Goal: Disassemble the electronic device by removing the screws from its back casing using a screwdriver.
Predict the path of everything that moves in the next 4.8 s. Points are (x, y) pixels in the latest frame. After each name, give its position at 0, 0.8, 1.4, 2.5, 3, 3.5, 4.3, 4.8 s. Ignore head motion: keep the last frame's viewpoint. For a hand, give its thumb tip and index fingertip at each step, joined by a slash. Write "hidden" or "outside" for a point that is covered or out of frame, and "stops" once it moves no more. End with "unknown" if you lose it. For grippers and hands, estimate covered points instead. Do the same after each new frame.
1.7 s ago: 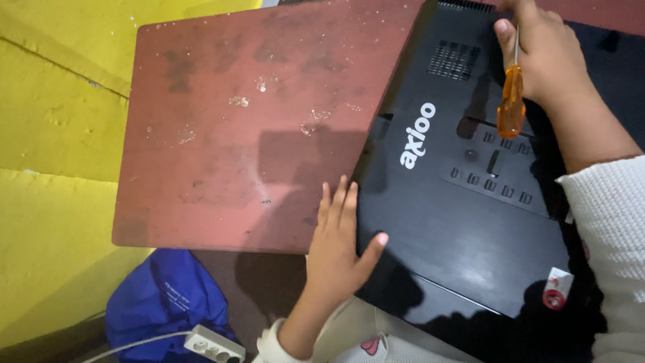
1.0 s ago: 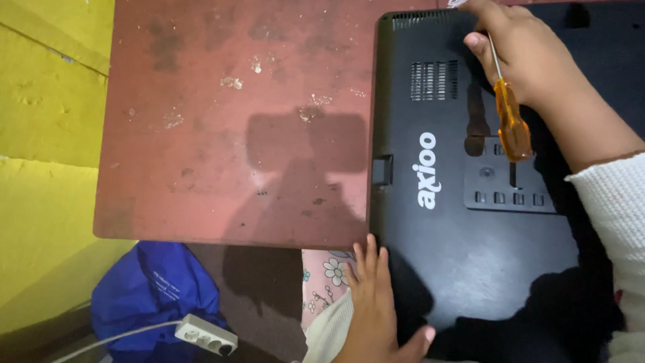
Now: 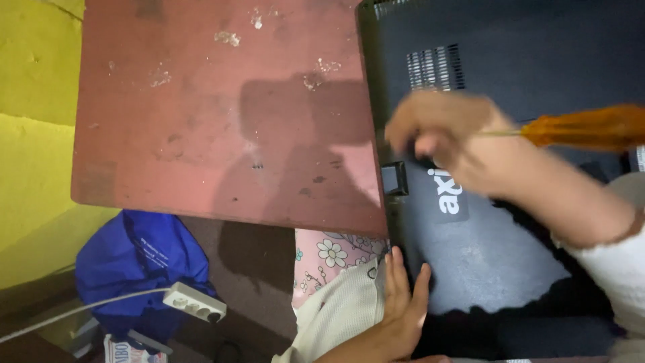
black Axioo monitor: (539, 156) (523, 145) stops
orange-handled screwdriver: (526, 132) (430, 209) (428, 192) (409, 225) (372, 246) (384, 220) (385, 211) (384, 210)
left hand: (455, 358)/(423, 264) (428, 345)/(420, 267) (331, 237)/(340, 223) (337, 256)/(356, 164) (424, 274)/(362, 240) (366, 207)/(367, 204) (366, 206)/(361, 213) (374, 209)/(368, 208)
right hand: (424, 129)/(400, 140) (381, 218)/(401, 212) (379, 205)/(400, 207) (366, 213)/(365, 202) (374, 212)/(379, 214) (372, 219)/(378, 229) (378, 218)/(380, 217) (365, 225)/(377, 219)

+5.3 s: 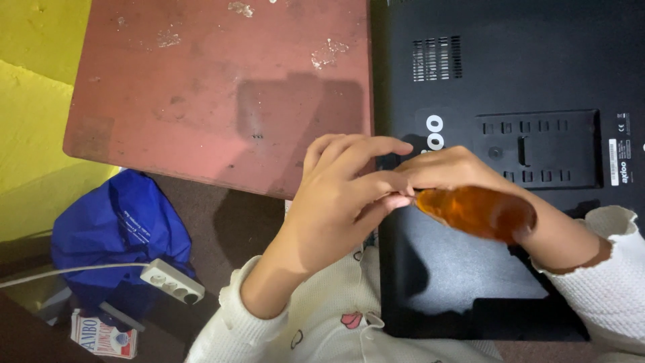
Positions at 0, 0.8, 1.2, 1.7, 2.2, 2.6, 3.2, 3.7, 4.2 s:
orange-handled screwdriver: (419, 199) (402, 209) (406, 202) (406, 196) (443, 165) (527, 61) (525, 57) (513, 68) (495, 83)
small black screw: hidden hidden hidden hidden (384, 191) (376, 187) (376, 178) hidden hidden
left hand: (406, 192)/(407, 192) (397, 198)/(391, 199) (388, 188)/(392, 202) (392, 190)/(395, 198) (373, 187)/(372, 171) (380, 199)/(373, 182) (368, 183)/(363, 185) (263, 151)/(251, 159) (260, 148)/(251, 153)
right hand: (405, 197)/(409, 207) (394, 205)/(392, 201) (391, 205)/(391, 205) (396, 201)/(388, 201) (406, 183)/(391, 191) (418, 149)/(410, 158) (425, 138)/(418, 140) (419, 145)/(414, 145) (419, 148)/(416, 146)

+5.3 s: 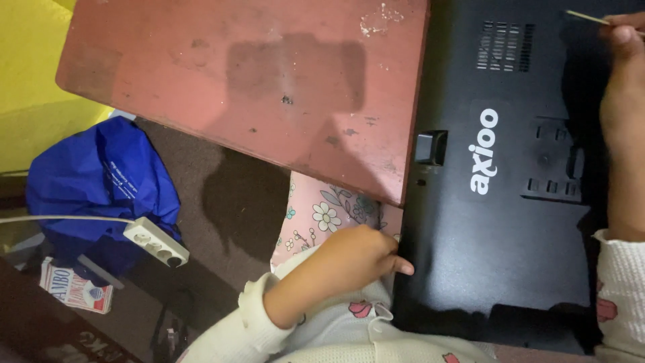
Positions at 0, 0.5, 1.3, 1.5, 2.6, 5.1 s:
black Axioo monitor: (582, 163) (593, 163) (607, 165) (605, 170) (617, 177) (627, 182)
orange-handled screwdriver: (630, 27) outside outside outside outside outside
left hand: (412, 269)/(374, 265) (415, 273)/(386, 274) (433, 297)/(410, 292) (461, 311)/(415, 303) (487, 337)/(430, 325) unknown
right hand: (625, 29)/(609, 24) (625, 17)/(618, 14) (605, 19)/(602, 21) (593, 26)/(593, 30) (573, 49)/(570, 53) (534, 109)/(525, 108)

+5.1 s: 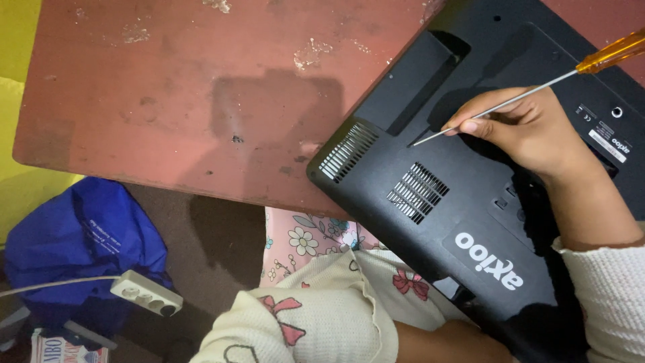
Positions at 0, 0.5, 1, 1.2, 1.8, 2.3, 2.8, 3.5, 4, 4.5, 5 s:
black Axioo monitor: (539, 187) (537, 192) (539, 190) (531, 186) (513, 160) stops
orange-handled screwdriver: (579, 70) (576, 71) (568, 64) (572, 71) (355, 160) (309, 168) (309, 175) (297, 166) (298, 162) (294, 155) (309, 152)
right hand: (459, 126)/(453, 125) (457, 131)/(451, 131) (455, 133)/(449, 135) (455, 129)/(446, 135) (347, 174)/(311, 183) (304, 184)/(310, 180) (315, 183)/(318, 184) (311, 187)/(313, 188) (298, 177)/(292, 176) (305, 173)/(300, 177) (317, 164)/(317, 176)

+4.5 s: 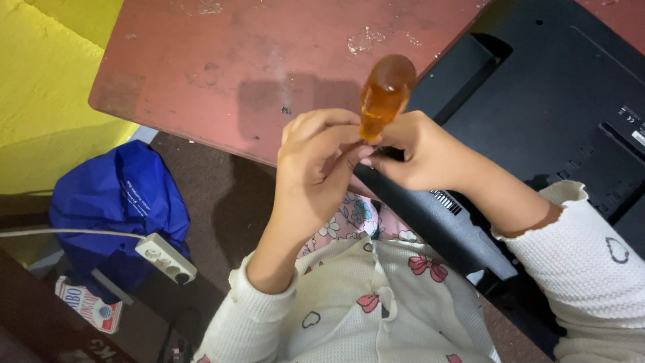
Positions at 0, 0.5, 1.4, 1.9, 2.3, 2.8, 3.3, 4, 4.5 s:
orange-handled screwdriver: (369, 134) (383, 134) (372, 150) (366, 149) (454, 48) (480, 46) (488, 91) (467, 101) (465, 113)
small black screw: hidden hidden hidden hidden (339, 161) (339, 157) (283, 123) (291, 126) (301, 121)
left hand: (367, 144)/(365, 142) (379, 149)/(380, 139) (383, 165)/(373, 134) (378, 164)/(354, 152) (343, 169)/(333, 150) (341, 161)/(336, 155) (275, 130)/(275, 126) (273, 126)/(279, 119) (262, 140)/(271, 112)
right hand: (371, 155)/(366, 158) (381, 149)/(379, 160) (364, 167)/(371, 158) (366, 167)/(355, 157) (376, 132)/(371, 134) (389, 115)/(381, 119) (381, 126)/(373, 121) (370, 131)/(362, 133) (372, 141)/(363, 141)

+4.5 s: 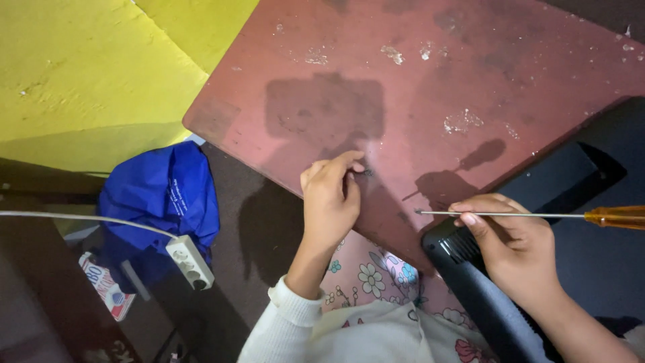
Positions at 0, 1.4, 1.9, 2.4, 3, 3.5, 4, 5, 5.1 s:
black Axioo monitor: (600, 282) outside outside outside outside stops
orange-handled screwdriver: (589, 216) hidden outside outside (621, 175) (592, 186) (572, 201) (582, 193) (562, 196)
left hand: (345, 180)/(363, 156) (537, 291)/(551, 234) (594, 309)/(601, 245) (552, 353)/(547, 281) (545, 344)/(545, 277) (633, 214)/(644, 160) outside (617, 210)/(617, 200) (591, 201)/(601, 204)
right hand: (468, 213)/(455, 210) outside outside (630, 168)/(612, 152) (563, 195)/(538, 202) (558, 205)/(524, 203) (522, 197)/(504, 194) (541, 194)/(555, 209) (543, 196)/(559, 212)

